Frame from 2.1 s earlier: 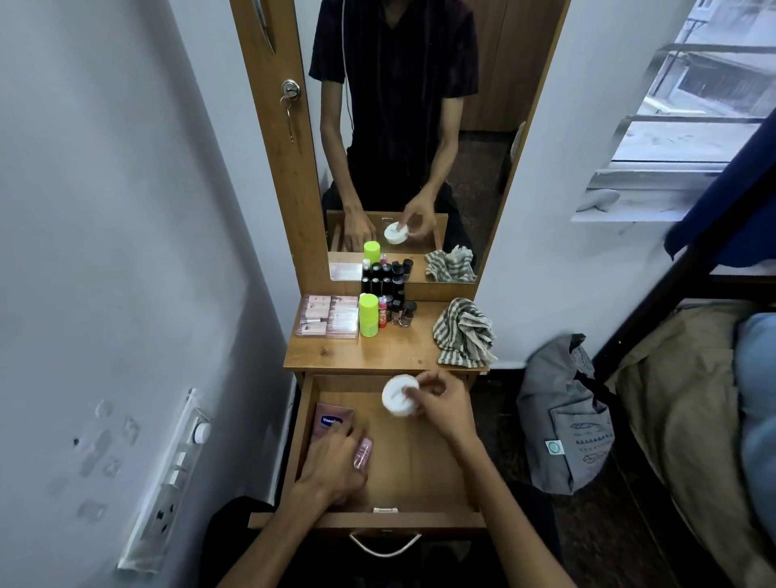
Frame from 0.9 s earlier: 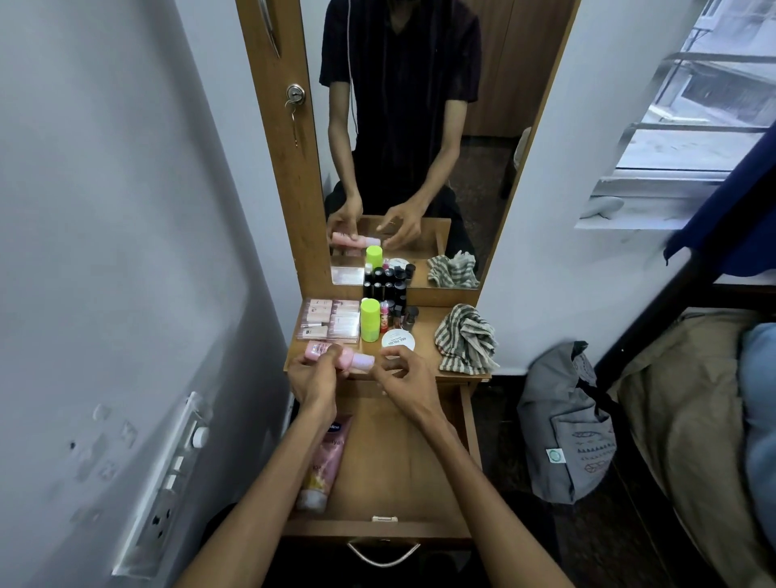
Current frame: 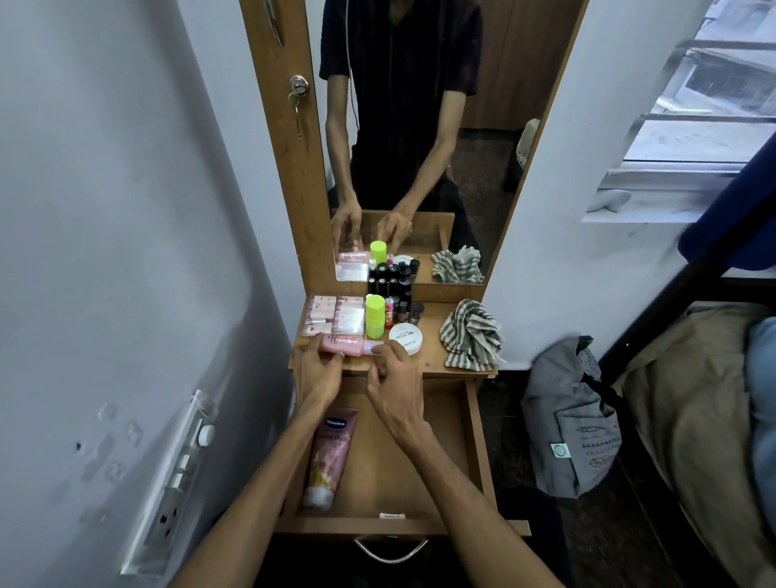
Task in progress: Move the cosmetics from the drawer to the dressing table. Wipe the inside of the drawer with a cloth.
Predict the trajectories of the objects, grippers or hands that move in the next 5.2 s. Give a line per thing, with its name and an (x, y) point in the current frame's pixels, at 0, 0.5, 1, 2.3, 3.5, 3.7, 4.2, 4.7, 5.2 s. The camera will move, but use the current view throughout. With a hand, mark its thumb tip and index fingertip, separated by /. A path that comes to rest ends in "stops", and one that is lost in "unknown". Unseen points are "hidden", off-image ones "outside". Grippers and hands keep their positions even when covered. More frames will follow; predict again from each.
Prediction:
pink Vaseline tube: (330, 457) (328, 462) (334, 452) (299, 314) stops
striped cloth: (472, 335) (472, 335) (472, 335) (469, 332) (441, 404) (439, 419) (408, 422) (333, 443) (356, 462)
left hand: (340, 352)/(332, 333) (305, 379)/(305, 361) (307, 412)/(314, 404) (306, 326)/(294, 310) (304, 444)/(296, 420) (302, 479)/(302, 456) (302, 481)/(307, 470) (309, 476)/(302, 463) (305, 476)/(303, 471)
right hand: (376, 368)/(373, 350) (326, 439)/(350, 438) (321, 448)/(340, 449) (477, 323)/(495, 307) (446, 411)/(454, 390) (440, 427)/(453, 407) (412, 414)/(416, 413) (334, 451)/(330, 430) (338, 484)/(341, 473)

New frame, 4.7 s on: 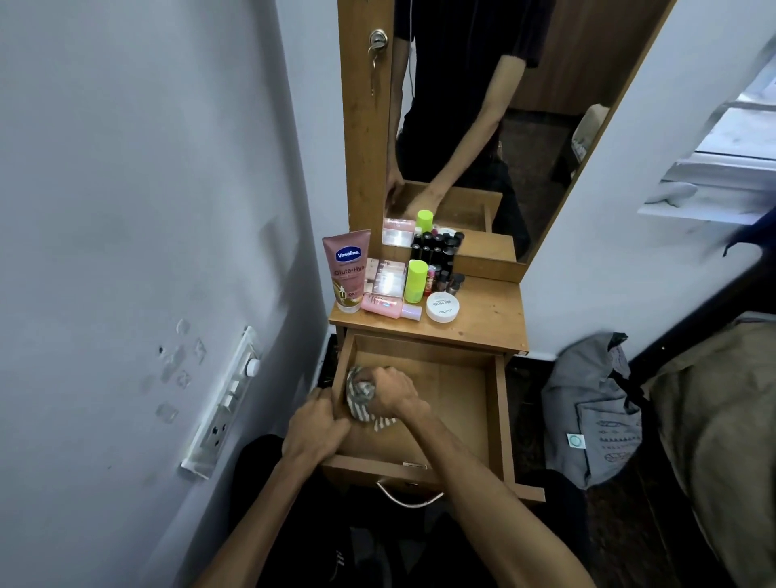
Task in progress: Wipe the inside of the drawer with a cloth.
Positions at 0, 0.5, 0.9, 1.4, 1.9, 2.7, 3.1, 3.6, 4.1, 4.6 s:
striped cloth: (365, 396) (385, 416) (451, 399) (428, 436) (359, 431) (343, 382) (345, 462) (442, 476) (554, 429) (506, 402)
left hand: (344, 418)/(338, 407) (341, 418)/(338, 414) (343, 416)/(340, 408) (342, 415)/(337, 405) (331, 404)/(340, 396) (306, 395)/(317, 386) (311, 393)/(323, 386) (340, 412)/(341, 397) stops
right hand: (367, 401)/(364, 383) (369, 431)/(372, 423) (462, 403)/(460, 395) (421, 430)/(428, 424) (367, 443)/(359, 427) (345, 377)/(335, 363) (321, 440)/(337, 451) (430, 474)/(435, 446) (552, 437)/(554, 411) (511, 405)/(504, 372)

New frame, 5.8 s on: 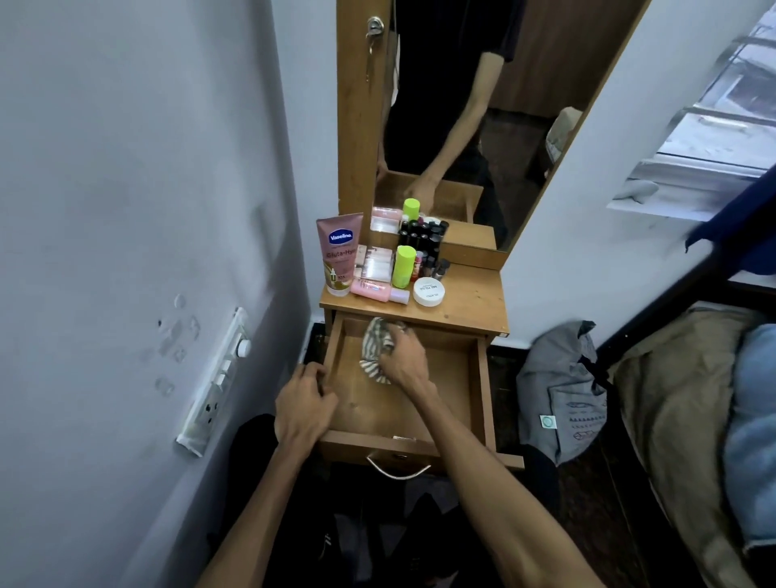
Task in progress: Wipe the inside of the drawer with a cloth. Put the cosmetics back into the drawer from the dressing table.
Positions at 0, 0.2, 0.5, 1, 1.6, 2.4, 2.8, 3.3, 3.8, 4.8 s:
pink Vaseline tube: (339, 253) (339, 253) (339, 253) (339, 253) (339, 253) (339, 253) (339, 253) (337, 251) (329, 261) (420, 381)
striped cloth: (377, 350) (339, 345) (327, 413) (451, 383) (475, 272) (478, 279) stops
left hand: (325, 389)/(325, 372) (305, 380)/(311, 365) (297, 372)/(304, 361) (323, 384)/(323, 378) (326, 387)/(327, 380) (330, 385)/(325, 378) (330, 384)/(325, 378) (328, 384)/(325, 376) stops
right hand: (379, 354)/(384, 329) (337, 348)/(326, 328) (336, 422)/(323, 433) (446, 360)/(433, 360) (477, 290)/(494, 266) (447, 302)/(445, 297) (369, 265)/(395, 246) (325, 247)/(363, 210) (341, 241)/(345, 236) (436, 346)/(437, 346)

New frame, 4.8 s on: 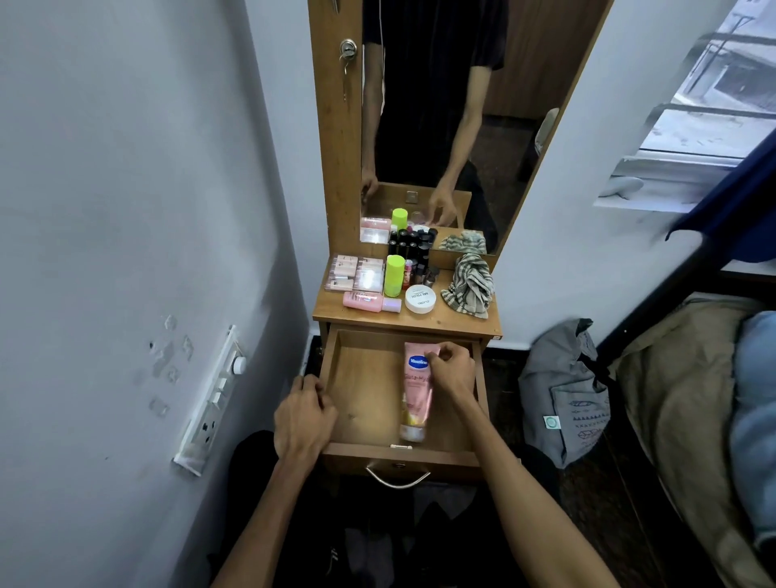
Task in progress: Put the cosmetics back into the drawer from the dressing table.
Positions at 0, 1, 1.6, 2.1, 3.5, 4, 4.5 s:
white round cream jar: (420, 298) (420, 298) (420, 298) (420, 298) (420, 298) (421, 299) (421, 327)
pink bottle with lilac cap: (371, 302) (371, 302) (368, 302) (391, 325) (430, 360) stops
pink Vaseline tube: (417, 389) (448, 415) stops
right hand: (432, 353)/(433, 353) (443, 394)/(448, 375) (392, 309)/(394, 291) (410, 341)/(415, 325) (456, 364)/(459, 359) (418, 316)/(434, 314) (407, 332)/(431, 323)

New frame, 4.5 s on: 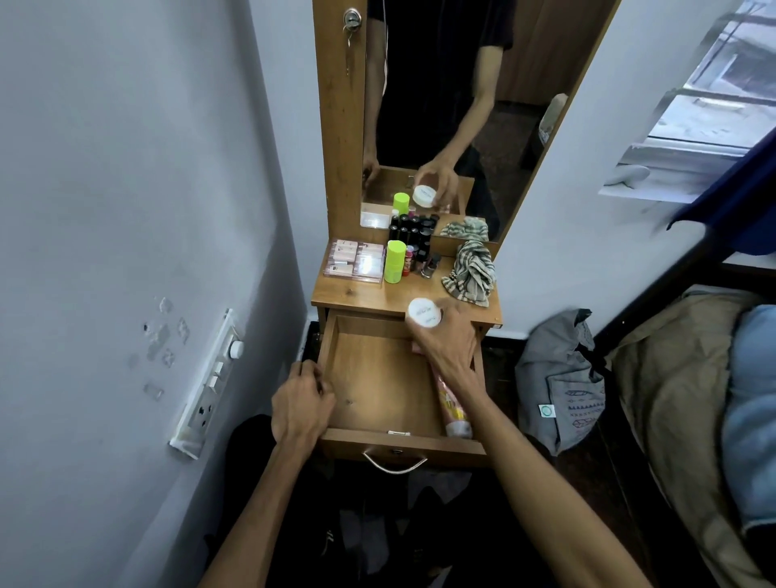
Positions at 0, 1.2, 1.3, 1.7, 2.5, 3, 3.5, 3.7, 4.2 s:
white round cream jar: (423, 313) (421, 401) stops
clear box with pink contents: (355, 259) (355, 259) (355, 259) (355, 259) (351, 286) (374, 348) (361, 351) (361, 354) (359, 347)
left hand: (320, 380)/(318, 377) (322, 382)/(319, 377) (323, 381)/(320, 379) (322, 383)/(322, 379) (321, 379)/(320, 378) (321, 380)/(318, 377) (327, 384)/(328, 359) stops
right hand: (408, 318)/(432, 310) (406, 343)/(416, 337) (401, 315)/(405, 310) (330, 301)/(347, 256) (360, 301)/(358, 310) (396, 360)/(392, 361) (374, 372)/(368, 369) (373, 375)/(369, 369) (395, 305)/(395, 302)

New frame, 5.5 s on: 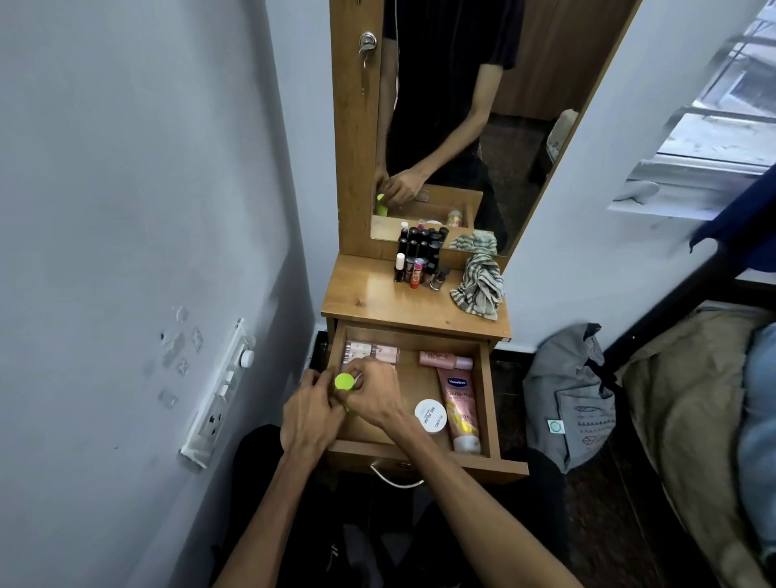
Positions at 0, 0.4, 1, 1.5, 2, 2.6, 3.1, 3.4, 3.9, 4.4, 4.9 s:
small dark bottle with white cap: (399, 268) (399, 268) (399, 268) (397, 262) (366, 362) (357, 388) stops
small red lip balm tube: (416, 274) (416, 274) (416, 274) (416, 274) (416, 274) (416, 274) hidden hidden hidden (413, 311) (377, 384)
left hand: (334, 398)/(333, 372) (335, 398)/(334, 369) (333, 403)/(333, 369) (335, 403)/(335, 369) (340, 397)/(337, 369) (337, 401)/(339, 367) (336, 399)/(336, 367) (335, 399)/(335, 367) (335, 401)/(333, 370) (330, 388)/(328, 361) (407, 275)/(402, 254)
right hand: (342, 392)/(340, 381) (343, 389)/(339, 372) (409, 261)/(410, 254) (401, 256)/(408, 255) (368, 358)/(370, 360) (361, 388)/(360, 381) (413, 282)/(412, 273) (415, 261)/(422, 255) (413, 261)/(419, 257) (411, 301)/(417, 290) (377, 398)/(369, 385)

